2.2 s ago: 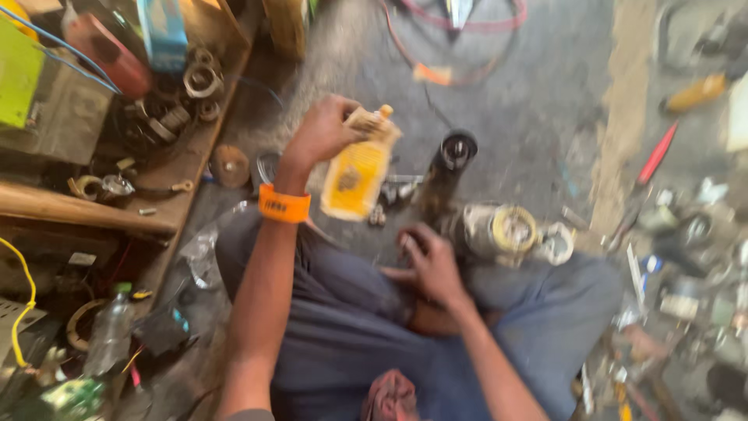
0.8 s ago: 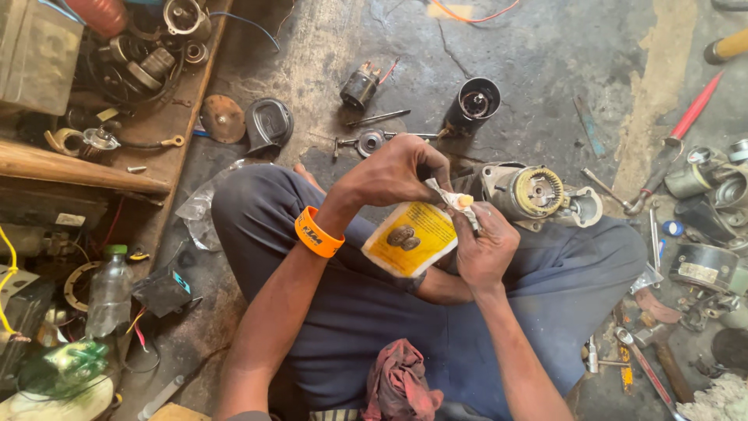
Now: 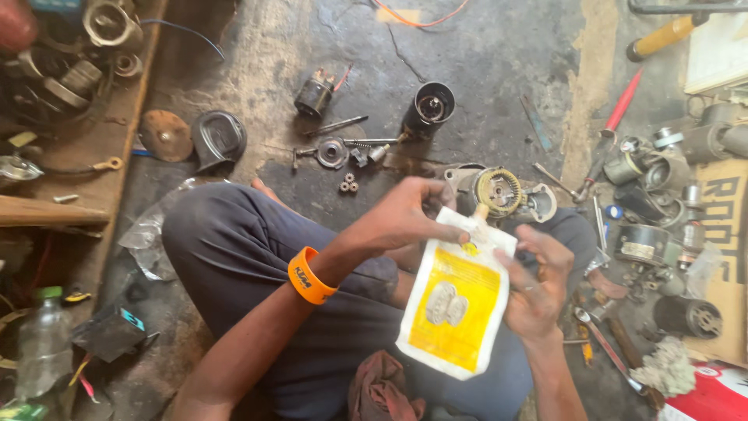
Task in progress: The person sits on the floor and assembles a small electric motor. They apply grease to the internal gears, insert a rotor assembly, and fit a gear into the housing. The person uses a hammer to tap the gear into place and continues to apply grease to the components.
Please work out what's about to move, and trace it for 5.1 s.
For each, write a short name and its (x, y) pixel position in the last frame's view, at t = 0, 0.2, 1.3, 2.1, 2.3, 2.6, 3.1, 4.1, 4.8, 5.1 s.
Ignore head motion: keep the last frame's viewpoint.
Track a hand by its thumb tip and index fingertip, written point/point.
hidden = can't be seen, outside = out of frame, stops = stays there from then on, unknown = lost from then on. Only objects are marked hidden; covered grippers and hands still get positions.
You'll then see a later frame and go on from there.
yellow and white grease pouch: (456, 298) (540, 310) (584, 126) (572, 134) (574, 138) (600, 135) (592, 135) (601, 146) stops
left hand: (462, 241)/(453, 221) (465, 223)/(462, 218) (419, 141)/(419, 153) (420, 142)/(421, 154) (421, 144)/(422, 154) (422, 144)/(422, 155) (523, 179)/(525, 137) (528, 180)/(537, 153) (522, 176)/(533, 144) (526, 174)/(537, 142)
right hand: (488, 264)/(497, 252) (530, 253)/(540, 235) (529, 174)/(539, 160) (523, 186)/(533, 173) (520, 190)/(529, 176) (546, 184)/(560, 171) (539, 192)/(551, 177) (536, 190)/(547, 175) (528, 189)/(540, 172) (536, 187)/(548, 171)

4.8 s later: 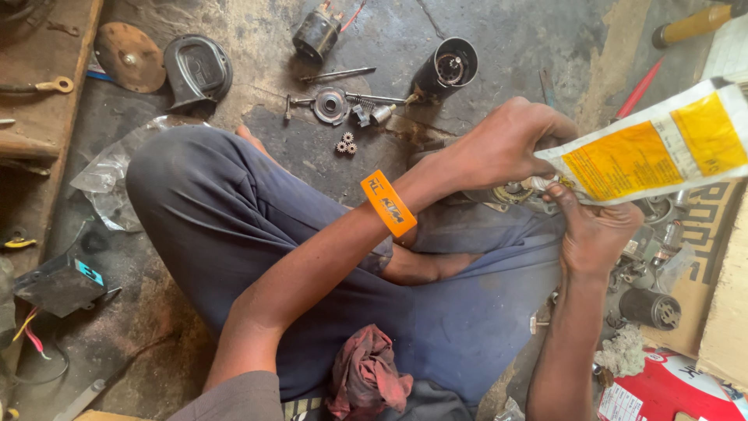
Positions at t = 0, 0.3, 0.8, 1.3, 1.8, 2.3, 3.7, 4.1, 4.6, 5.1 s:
yellow and white grease pouch: (643, 150) (647, 152) (645, 169) (611, 140) (657, 136) (648, 176) (651, 163) (630, 152) (658, 171) (611, 196)
left hand: (555, 172)/(575, 138) (560, 170)/(582, 136) (553, 172)/(579, 143) (585, 131)/(583, 111) (592, 166)/(597, 121) (583, 166)/(586, 150) (572, 177)/(563, 171) (559, 190)/(567, 183) (576, 168)/(581, 139) (556, 162)/(565, 145)
right hand: (551, 184)/(568, 168) (560, 183)/(577, 168) (553, 186)/(575, 169) (607, 177)/(606, 152) (578, 182)/(592, 166) (592, 179)/(628, 156) (582, 192)/(588, 165) (577, 194)/(570, 186) (580, 178)/(598, 163) (567, 183)/(595, 165)

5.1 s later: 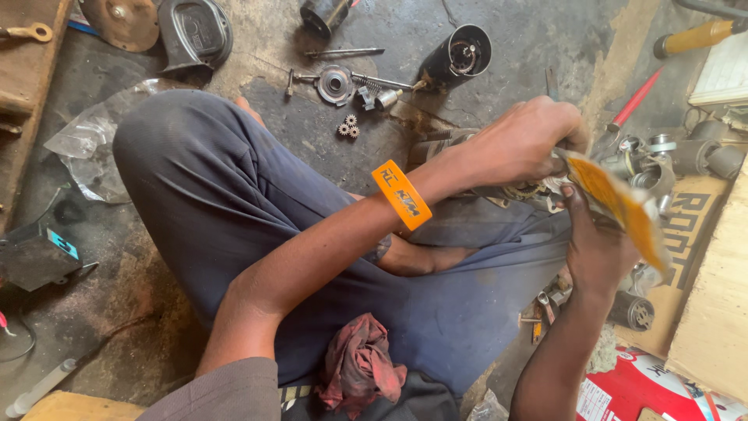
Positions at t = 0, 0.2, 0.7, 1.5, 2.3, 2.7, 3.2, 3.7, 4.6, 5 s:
yellow and white grease pouch: (614, 205) (619, 207) (605, 212) (588, 223) (599, 216) (627, 190) outside outside outside outside
left hand: (565, 166)/(576, 149) (575, 166)/(583, 150) (544, 162)/(557, 148) (564, 160)/(558, 148) (559, 154)/(562, 143) (592, 118)/(581, 95) outside outside outside outside
right hand: (570, 189)/(599, 173) (576, 190)/(602, 176) (556, 194)/(580, 179) (563, 183)/(570, 176) (554, 188)/(573, 178) (603, 190)/(645, 179) (383, 184)/(382, 165) (360, 133)/(370, 121) (369, 145)/(368, 136) (371, 147)/(374, 134)

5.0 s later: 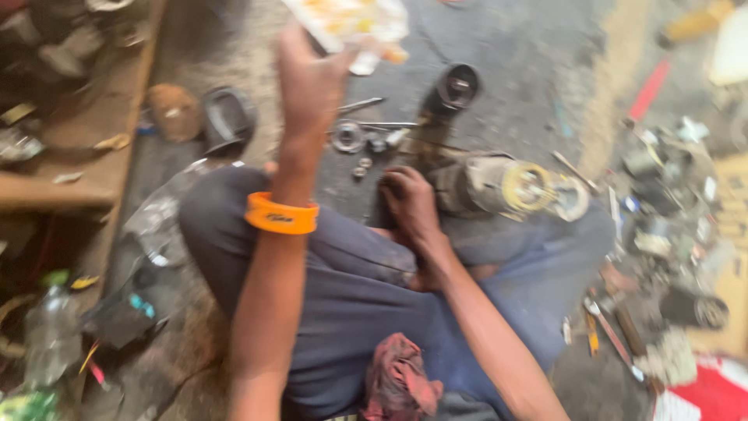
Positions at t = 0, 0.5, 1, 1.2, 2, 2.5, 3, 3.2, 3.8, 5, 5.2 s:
yellow and white grease pouch: (348, 23) (346, 16) outside (339, 40) (385, 285) (385, 322) stops
wooden-handled hammer: (624, 320) (624, 320) (618, 316) (616, 314) (647, 395) (532, 326) (513, 309) (516, 286) (437, 187) (637, 169) (600, 150)
small metal planet gear: hidden (406, 189) (519, 109) stops
left hand: (365, 35)/(346, 15) (371, 62)/(342, 30) (359, 40)/(330, 12) (345, 30)/(309, 10) (349, 304)/(369, 255) (401, 164)/(404, 160) (393, 149)/(396, 145) (389, 126)/(391, 122) (409, 96)/(410, 94) (540, 104)/(544, 102) (538, 104)/(539, 104)
right hand: (385, 188)/(386, 176) (414, 214)/(415, 192) (617, 323)/(649, 304) (597, 310)/(608, 297) (652, 353)/(632, 338) (551, 337)/(525, 313) (514, 312)/(496, 295) (497, 290)/(501, 264) (407, 188)/(421, 171) (642, 169)/(664, 164) (607, 138)/(629, 123)

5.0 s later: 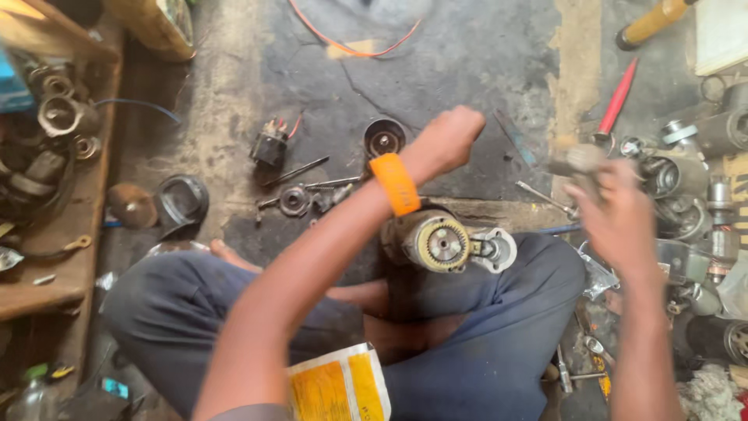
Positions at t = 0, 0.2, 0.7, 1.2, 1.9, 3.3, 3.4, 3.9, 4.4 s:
wooden-handled hammer: (590, 181) (545, 165) (487, 154) (470, 159) (479, 153) (467, 165) stops
left hand: (465, 137)/(469, 134) (472, 132)/(474, 132) (288, 146)/(278, 119) (260, 132)/(251, 107) (257, 135)/(250, 112) (263, 136)/(256, 114) (263, 135)/(256, 112) (264, 140)/(259, 116) (270, 138)/(261, 114)
right hand: (573, 192)/(597, 182) (526, 166)/(546, 147) (459, 149)/(475, 117) (450, 153)/(465, 130) (452, 142)/(470, 120) (445, 156)/(456, 129) stops

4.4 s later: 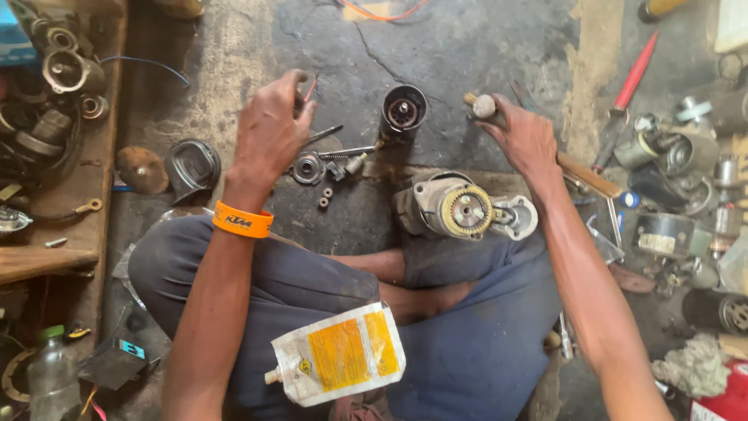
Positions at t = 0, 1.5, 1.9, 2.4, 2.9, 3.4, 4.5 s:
wooden-handled hammer: (514, 131) (528, 123) stops
small metal planet gear: (471, 122) (471, 122) (510, 118) (568, 231) (586, 292) (534, 270) (471, 198)
left hand: (312, 104)/(303, 79) (314, 109)/(306, 86) (315, 111)/(308, 88) (318, 113)/(310, 91) (320, 115)/(312, 91) (325, 119)/(319, 97) (328, 120)/(317, 109)
right hand: (478, 126)/(494, 96) (485, 125)/(483, 110) (521, 123)/(514, 112) (584, 235)/(582, 228) (618, 297)/(603, 284) (528, 288)/(547, 254) (484, 215)/(483, 194)

